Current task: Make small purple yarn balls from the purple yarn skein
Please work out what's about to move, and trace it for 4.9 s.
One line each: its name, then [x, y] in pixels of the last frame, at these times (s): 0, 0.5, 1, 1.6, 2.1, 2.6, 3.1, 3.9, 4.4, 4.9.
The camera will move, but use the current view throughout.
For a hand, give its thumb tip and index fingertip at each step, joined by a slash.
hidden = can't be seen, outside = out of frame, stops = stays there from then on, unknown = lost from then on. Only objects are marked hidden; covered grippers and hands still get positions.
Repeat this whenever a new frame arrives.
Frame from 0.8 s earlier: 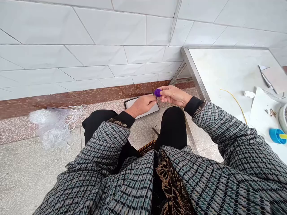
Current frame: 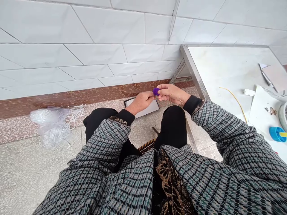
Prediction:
small purple yarn ball: [156, 91] [156, 104] [159, 100] [158, 99] [159, 86] [159, 84] [164, 87] [176, 72] [160, 84] [160, 85]
left hand: [154, 97]/[154, 101] [153, 94]/[152, 98] [157, 102]/[155, 105] [155, 98]/[153, 102] [156, 96]/[155, 100] [152, 90]/[151, 94] [159, 88]/[158, 94] [161, 90]/[159, 96] [164, 95]/[160, 100] [157, 96]/[155, 99]
right hand: [155, 95]/[156, 91] [157, 107]/[157, 103] [159, 103]/[158, 99] [159, 103]/[158, 98] [156, 90]/[159, 85] [155, 88]/[158, 84] [163, 92]/[165, 86] [166, 72]/[172, 70] [158, 88]/[162, 82] [156, 88]/[159, 82]

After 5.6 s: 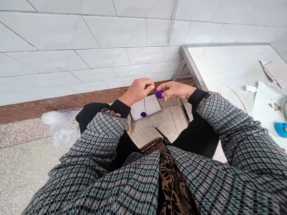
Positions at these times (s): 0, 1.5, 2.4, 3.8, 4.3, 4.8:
small purple yarn ball: [160, 94] [155, 92] [162, 90] [158, 92] [160, 109] [162, 94]
left hand: [153, 87]/[152, 91] [152, 86]/[151, 91] [161, 104]/[159, 109] [157, 101]/[157, 105] [155, 98]/[155, 102] [161, 111]/[160, 115]
right hand: [160, 98]/[157, 93] [154, 98]/[155, 92] [159, 96]/[163, 89] [155, 97]/[158, 92] [161, 113]/[159, 110] [159, 99]/[162, 94]

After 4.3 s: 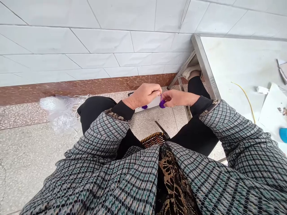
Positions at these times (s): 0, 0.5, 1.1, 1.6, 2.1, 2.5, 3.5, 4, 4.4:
small purple yarn ball: [162, 104] [165, 88] [164, 94] [164, 84] [160, 96] [163, 93] [163, 103] [166, 90] [165, 87]
left hand: [158, 91]/[158, 96] [164, 106]/[161, 109] [163, 101]/[160, 105] [161, 106]/[158, 109] [155, 89]/[154, 93] [161, 102]/[160, 106] [158, 96]/[157, 100] [157, 92]/[157, 94] [159, 91]/[161, 87]
right hand: [163, 108]/[162, 104] [162, 93]/[166, 87] [163, 99]/[164, 93] [159, 88]/[165, 84] [159, 100]/[160, 94] [163, 98]/[164, 92] [163, 108]/[163, 104] [163, 92]/[161, 88] [163, 88]/[161, 85]

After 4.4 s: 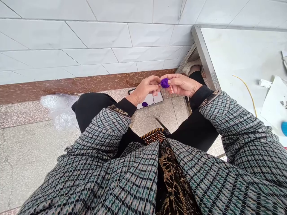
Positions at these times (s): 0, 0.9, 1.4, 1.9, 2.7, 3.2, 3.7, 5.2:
small purple yarn ball: [165, 83] [162, 86] [163, 95] [166, 80] [163, 98] [166, 74] [165, 76] [163, 80]
left hand: [159, 88]/[161, 83] [157, 88]/[156, 92] [159, 89]/[157, 92] [163, 98]/[159, 101] [159, 93]/[157, 96] [161, 96]/[158, 99] [156, 88]/[155, 91] [159, 91]/[157, 94]
right hand: [162, 84]/[161, 80] [159, 92]/[162, 85] [162, 98]/[162, 93] [160, 85]/[165, 80] [163, 102]/[163, 96] [159, 75]/[166, 74] [159, 79]/[164, 77] [159, 85]/[163, 79]

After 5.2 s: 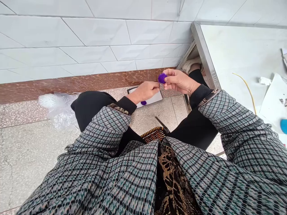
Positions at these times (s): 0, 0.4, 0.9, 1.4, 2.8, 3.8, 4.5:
small purple yarn ball: [162, 78] [163, 90] [161, 81] [160, 90] [167, 64] [167, 88] [168, 77]
left hand: [158, 89]/[157, 93] [160, 88]/[159, 92] [160, 88]/[159, 92] [155, 84]/[156, 87] [151, 91]/[148, 93] [164, 90]/[162, 93] [164, 91]/[162, 94]
right hand: [158, 84]/[162, 77] [162, 96]/[162, 89] [157, 86]/[161, 79] [157, 95]/[160, 87] [163, 64]/[165, 63] [165, 95]/[165, 88] [163, 81]/[168, 76]

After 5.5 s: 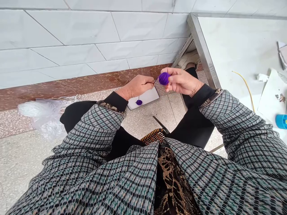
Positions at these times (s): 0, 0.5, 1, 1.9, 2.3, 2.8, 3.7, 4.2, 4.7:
small purple yarn ball: [164, 78] [162, 96] [169, 64] [161, 80] [162, 92] [162, 80] [164, 90] [164, 72] [162, 97]
left hand: [153, 87]/[150, 90] [156, 93]/[153, 97] [158, 92]/[154, 95] [159, 94]/[157, 98] [156, 89]/[155, 93] [161, 92]/[159, 96] [157, 91]/[155, 95] [157, 91]/[155, 95] [155, 88]/[155, 92]
right hand: [161, 82]/[162, 76] [161, 101]/[161, 94] [161, 66]/[169, 64] [158, 85]/[162, 76] [164, 98]/[161, 91] [158, 86]/[163, 78] [162, 95]/[162, 87] [159, 76]/[164, 70] [160, 101]/[161, 95]

